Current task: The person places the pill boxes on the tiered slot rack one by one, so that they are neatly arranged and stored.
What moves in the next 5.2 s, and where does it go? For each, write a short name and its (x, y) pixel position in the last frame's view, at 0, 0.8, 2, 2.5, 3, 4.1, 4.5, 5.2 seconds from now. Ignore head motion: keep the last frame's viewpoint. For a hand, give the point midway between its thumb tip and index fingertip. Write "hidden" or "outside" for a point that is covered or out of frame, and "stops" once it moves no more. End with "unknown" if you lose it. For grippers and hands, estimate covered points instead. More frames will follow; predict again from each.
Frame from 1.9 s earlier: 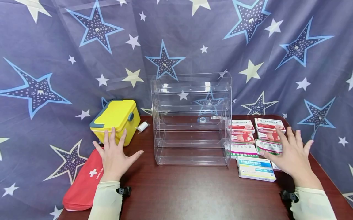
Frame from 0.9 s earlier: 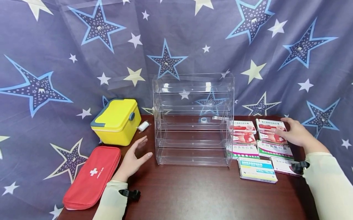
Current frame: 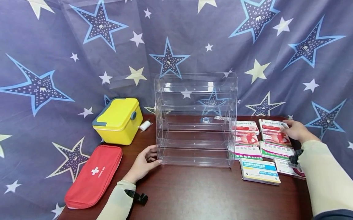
white and red pill box: (274, 125) (274, 125) (279, 125) (287, 90) (240, 59) (180, 75) (177, 78) (175, 80)
right hand: (278, 124) (277, 125) (287, 120) (299, 91) (255, 59) (189, 70) (186, 71) (185, 73)

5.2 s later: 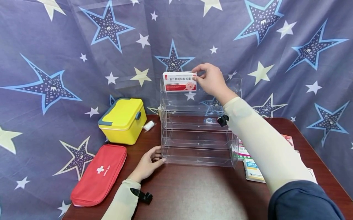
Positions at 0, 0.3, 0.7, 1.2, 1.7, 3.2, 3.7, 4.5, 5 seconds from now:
white and red pill box: (249, 129) (249, 129) (249, 129) (249, 129) (250, 127) (251, 127) (252, 126) (255, 119) (272, 66)
right hand: (189, 75) (190, 75) (224, 78) (251, 113) (254, 125) (253, 125) (255, 125) (264, 115) (284, 73)

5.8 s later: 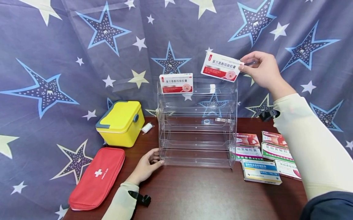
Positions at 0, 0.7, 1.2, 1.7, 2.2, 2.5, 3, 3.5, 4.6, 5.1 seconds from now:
white and red pill box: (222, 67) (217, 79) (217, 82) stops
right hand: (236, 65) (229, 74) (229, 75) (228, 75) (232, 74) (256, 87) (279, 126) (281, 136) (280, 140) (283, 140)

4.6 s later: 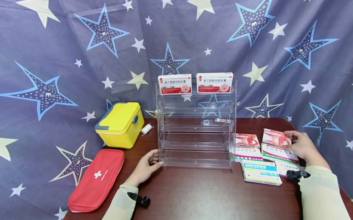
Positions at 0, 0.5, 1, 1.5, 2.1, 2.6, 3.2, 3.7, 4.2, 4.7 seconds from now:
small red pill box: (277, 139) (277, 138) (278, 139) (278, 135) (286, 111) (241, 88) (184, 99) (175, 103) stops
right hand: (280, 140) (282, 140) (284, 135) (287, 131) (301, 112) (255, 89) (193, 94) (182, 98) stops

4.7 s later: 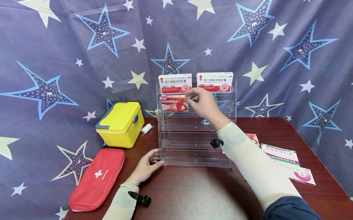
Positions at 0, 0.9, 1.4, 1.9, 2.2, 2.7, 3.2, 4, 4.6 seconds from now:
small red pill box: (252, 139) (252, 139) (252, 139) (247, 139) (247, 139) (248, 139) (249, 137) (255, 126) (264, 90)
right hand: (183, 98) (248, 116) (250, 132) (248, 135) (247, 137) (248, 138) (250, 137) (260, 122) (272, 97)

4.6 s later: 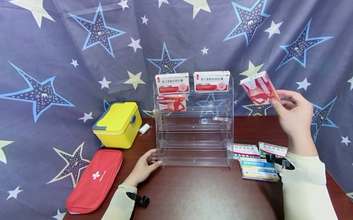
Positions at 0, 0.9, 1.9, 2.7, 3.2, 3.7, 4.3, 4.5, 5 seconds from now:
small red pill box: (260, 89) (214, 92) (211, 100) stops
right hand: (269, 95) (225, 88) (220, 96) (221, 97) (221, 96) (236, 101) (279, 141) (284, 146) (285, 150)

